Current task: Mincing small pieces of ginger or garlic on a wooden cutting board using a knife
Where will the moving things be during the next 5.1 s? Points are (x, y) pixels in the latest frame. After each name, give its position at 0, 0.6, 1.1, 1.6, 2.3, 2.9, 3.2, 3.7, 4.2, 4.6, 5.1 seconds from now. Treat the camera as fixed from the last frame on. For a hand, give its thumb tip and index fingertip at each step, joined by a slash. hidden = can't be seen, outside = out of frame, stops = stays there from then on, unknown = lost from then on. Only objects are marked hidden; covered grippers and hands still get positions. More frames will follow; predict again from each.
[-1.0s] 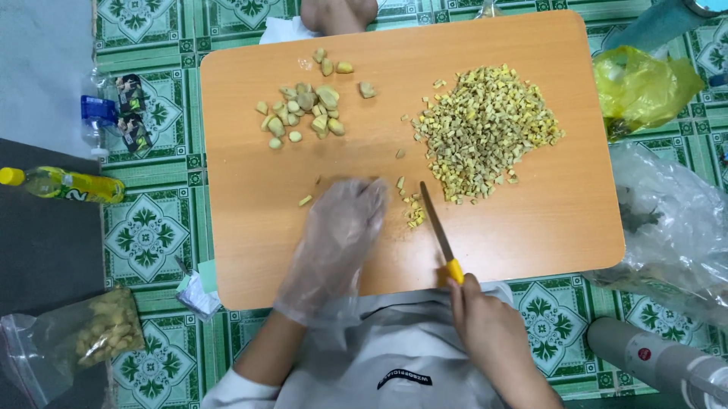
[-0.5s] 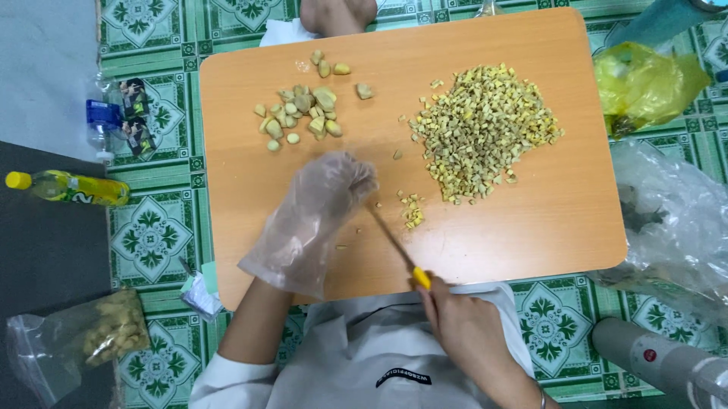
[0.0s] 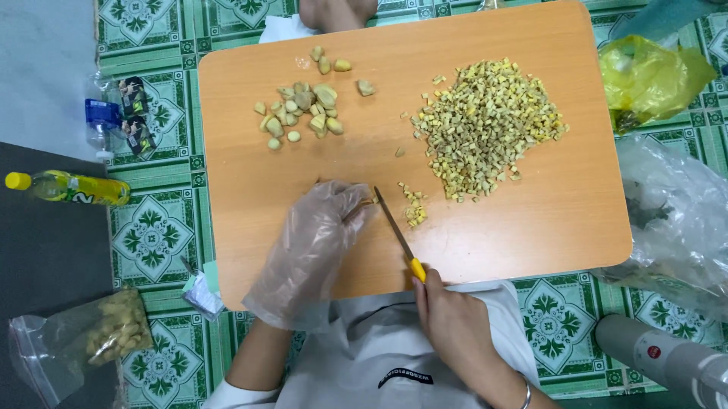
yellow-handled knife: (404, 243) (397, 228) (380, 272) (394, 262) (400, 259) (390, 261) (390, 261) (385, 254) (402, 251) (386, 257) (385, 259)
small ginger strip: (300, 202) (300, 202) (305, 199) (326, 210) (352, 225) (354, 225) (352, 226) (356, 228) (352, 227) stops
left hand: (371, 214)/(368, 198) (376, 214)/(377, 201) (302, 193)/(309, 186) (310, 213)/(310, 209) (352, 234)/(347, 218) (354, 237)/(352, 215) (354, 233)/(351, 215) (356, 239)/(353, 221) (353, 241)/(346, 219) (351, 239)/(345, 221) (352, 238)/(348, 225)
right hand: (419, 281)/(433, 271) (407, 261)/(425, 266) (406, 303)/(411, 290) (420, 296)/(431, 280) (420, 297)/(433, 280) (412, 299)/(425, 284) (411, 298)/(424, 287) (403, 290)/(419, 290) (420, 294)/(435, 282) (408, 294)/(419, 277) (405, 298)/(422, 293)

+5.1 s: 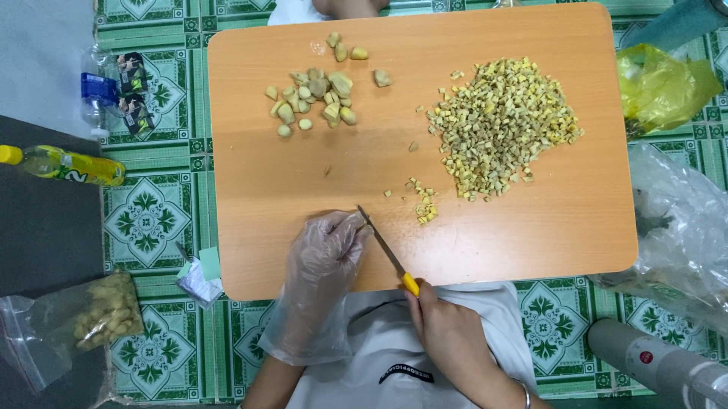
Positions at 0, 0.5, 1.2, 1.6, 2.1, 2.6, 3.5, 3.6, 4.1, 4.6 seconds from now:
yellow-handled knife: (391, 256) (401, 252) (422, 242) (396, 244) (389, 244) (386, 245) (383, 242) (378, 233) (385, 249) (419, 238)
small ginger strip: (363, 223) hidden hidden (404, 207) (404, 207) (404, 207) (404, 207) (404, 207) (404, 207) hidden
thin ginger sliver: (328, 170) (328, 170) (328, 170) (328, 170) (353, 206) (356, 206) hidden hidden hidden hidden
left hand: (365, 234)/(362, 221) (361, 236)/(360, 215) (336, 187)/(337, 184) (339, 213)/(345, 192) (353, 219)/(352, 188) (355, 222)/(358, 187) (354, 215)/(355, 196) (355, 217)/(357, 200) (338, 211)/(343, 192) (344, 215)/(348, 194)
right hand: (410, 296)/(427, 292) (417, 292)/(432, 294) (439, 280)/(451, 274) (414, 281)/(426, 268) (408, 279)/(420, 268) (398, 281)/(418, 278) (395, 276)/(411, 279) (389, 267)/(405, 272) (407, 283)/(412, 268) (434, 279)/(442, 293)

